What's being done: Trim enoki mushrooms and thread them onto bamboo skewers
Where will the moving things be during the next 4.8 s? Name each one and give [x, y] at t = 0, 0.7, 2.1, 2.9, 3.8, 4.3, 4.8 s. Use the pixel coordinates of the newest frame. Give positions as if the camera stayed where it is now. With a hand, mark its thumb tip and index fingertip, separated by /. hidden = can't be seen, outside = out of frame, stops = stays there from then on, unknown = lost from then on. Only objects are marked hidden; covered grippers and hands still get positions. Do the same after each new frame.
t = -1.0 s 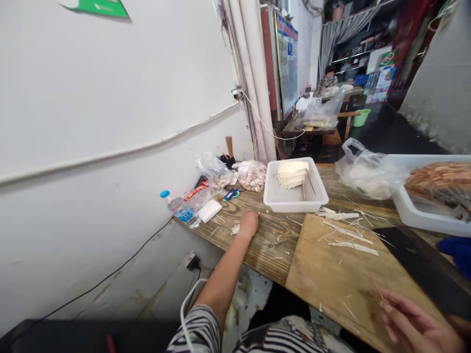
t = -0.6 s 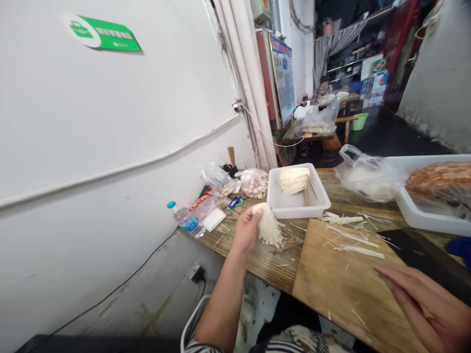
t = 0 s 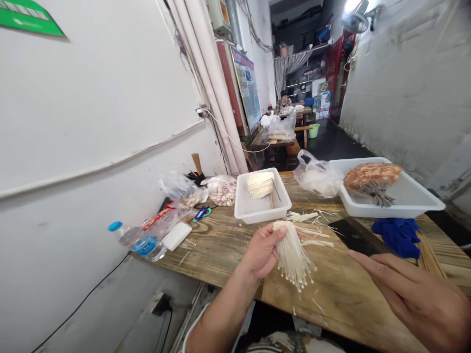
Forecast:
large bunch of enoki mushrooms: [292, 253] [290, 251] [290, 253] [294, 255] [304, 253] [307, 256] [310, 264]
bamboo skewer: [331, 252] [342, 244] [344, 247] [347, 249] [342, 249] [340, 249] [337, 250]
left hand: [289, 228]/[294, 229] [290, 230]/[292, 229] [293, 232]/[295, 234] [299, 235]/[301, 238] [308, 243]/[310, 232] [310, 242]/[313, 248] [318, 250]/[320, 254]

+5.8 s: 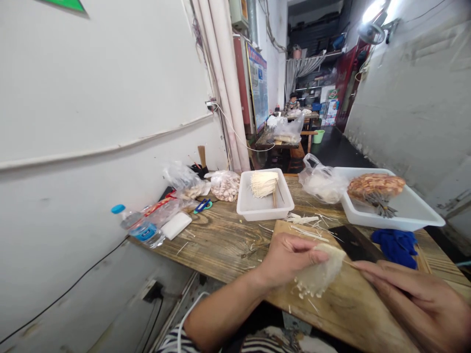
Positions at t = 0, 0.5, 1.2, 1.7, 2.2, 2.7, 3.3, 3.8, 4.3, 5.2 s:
large bunch of enoki mushrooms: [322, 270] [318, 266] [339, 279] [412, 278] [359, 278] [349, 272] [349, 277] [346, 270] [345, 269] [343, 268]
bamboo skewer: [348, 262] [344, 263] [361, 277] [444, 304] [384, 283] [371, 276] [376, 278] [376, 274] [373, 274] [368, 273]
thin strip of enoki mushrooms: hidden hidden hidden [326, 247] [327, 236] [316, 246] [320, 248] [330, 250] hidden hidden
few enoki mushroom strands: [311, 234] [311, 234] [311, 234] hidden hidden hidden hidden hidden [324, 238] [320, 242]
left hand: [335, 259]/[335, 254] [329, 251]/[327, 250] [350, 264]/[348, 260] [329, 252]/[330, 250] [330, 232]/[326, 230] [328, 234]/[325, 234] [336, 239]/[331, 237] [337, 244]/[336, 239] [327, 242]/[328, 242] [332, 234]/[325, 229]
right hand: [372, 281]/[351, 269] [351, 269]/[341, 265] [365, 282]/[357, 279] [455, 309]/[448, 305] [392, 291]/[381, 284] [380, 281]/[368, 277] [384, 285]/[372, 281] [386, 280]/[373, 277] unknown

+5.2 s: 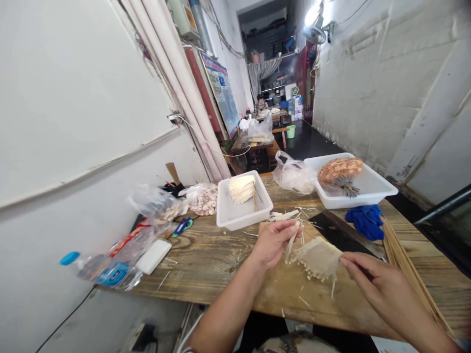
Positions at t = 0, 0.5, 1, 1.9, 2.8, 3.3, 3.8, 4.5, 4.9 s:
large bunch of enoki mushrooms: [319, 258] [320, 258] [322, 261] [322, 264] [325, 254] [349, 246] [371, 240] [340, 245] [321, 249]
bamboo skewer: [341, 257] [341, 257] [343, 259] [345, 262] [350, 250] [376, 253] [402, 256] [365, 250] [340, 247]
few enoki mushroom strands: [293, 239] [297, 234] [300, 235] [298, 239] [306, 245] hidden hidden hidden hidden
small clump of enoki mushrooms: [288, 215] [288, 215] [288, 215] [288, 215] [288, 215] [288, 215] [293, 213] [297, 217] [290, 232]
left hand: [300, 228]/[297, 224] [300, 229]/[296, 224] [302, 231]/[297, 225] [304, 233]/[299, 229] [315, 241]/[314, 225] [301, 233]/[297, 211] [292, 218]/[295, 219] [299, 205]/[298, 205] [292, 217]/[292, 218]
right hand: [343, 260]/[337, 259] [345, 262]/[338, 260] [348, 264]/[340, 262] [349, 267]/[342, 265] [352, 255]/[348, 260] unknown

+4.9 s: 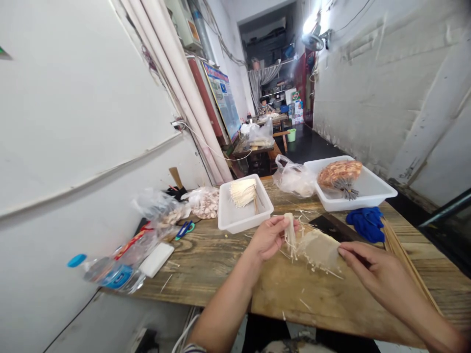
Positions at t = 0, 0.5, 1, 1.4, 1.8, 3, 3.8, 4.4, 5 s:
large bunch of enoki mushrooms: [321, 250] [320, 250] [321, 251] [321, 252] [323, 253] [325, 255] [319, 260] [316, 251] [312, 257]
small clump of enoki mushrooms: [290, 233] [290, 236] [294, 237] [294, 238] [294, 238] [298, 240] [298, 245] hidden hidden
left hand: [292, 219]/[292, 220] [294, 223]/[294, 222] [296, 223]/[297, 224] [297, 224]/[297, 224] [297, 224]/[297, 226] [304, 229]/[303, 229] [314, 239]/[310, 237] [310, 240]/[314, 235] [311, 243]/[314, 238]
right hand: [344, 252]/[336, 250] [341, 253]/[333, 251] [343, 255]/[334, 253] [343, 255]/[333, 253] [346, 256]/[335, 253] [352, 257]/[342, 257] [346, 257]/[336, 255] [341, 252]/[342, 262] [339, 255]/[338, 262]

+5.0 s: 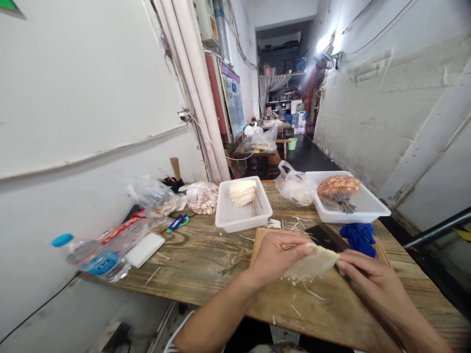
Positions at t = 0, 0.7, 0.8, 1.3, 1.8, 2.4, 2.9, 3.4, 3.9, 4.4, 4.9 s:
large bunch of enoki mushrooms: [313, 263] [316, 216] [310, 213] [301, 206] [300, 212] [279, 241] [257, 221] [239, 191] stops
bamboo skewer: [339, 256] [338, 224] [330, 222] [325, 215] [319, 219] [298, 242] [273, 223] [253, 199] [254, 208] [254, 204] [254, 204]
left hand: [316, 249]/[318, 244] [271, 233]/[268, 242] [274, 235]/[273, 243] [289, 240]/[294, 249] [283, 236]/[287, 232] [250, 248]/[252, 221] [236, 225]/[247, 217] [228, 188]/[233, 186] [237, 173]/[239, 176] [240, 186]/[235, 178] [283, 267]/[285, 254]
right hand: [338, 264]/[335, 270] [340, 228]/[335, 224] [334, 226]/[329, 222] [325, 217]/[322, 218] [320, 225]/[318, 220] [301, 250]/[295, 247] [270, 223]/[268, 218] [250, 191]/[250, 190] [251, 189]/[254, 188] [270, 193]/[273, 192] [301, 257]/[305, 261]

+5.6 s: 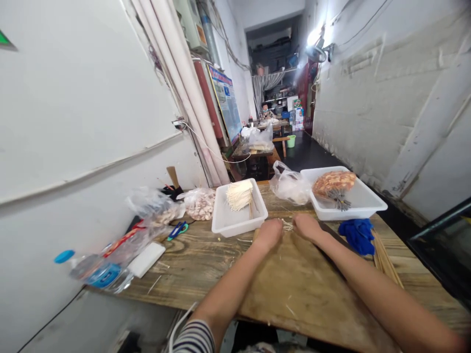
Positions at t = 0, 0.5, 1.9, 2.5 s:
clear plastic bag of enoki mushrooms: [290, 185] [286, 184] [278, 175] [277, 206]
left hand: [286, 232]/[284, 228] [261, 245]/[265, 237] [233, 248]/[236, 255] [237, 211]/[246, 203]
right hand: [290, 228]/[293, 223] [289, 190]/[291, 175] [279, 123]/[275, 128] [275, 122]/[283, 128]

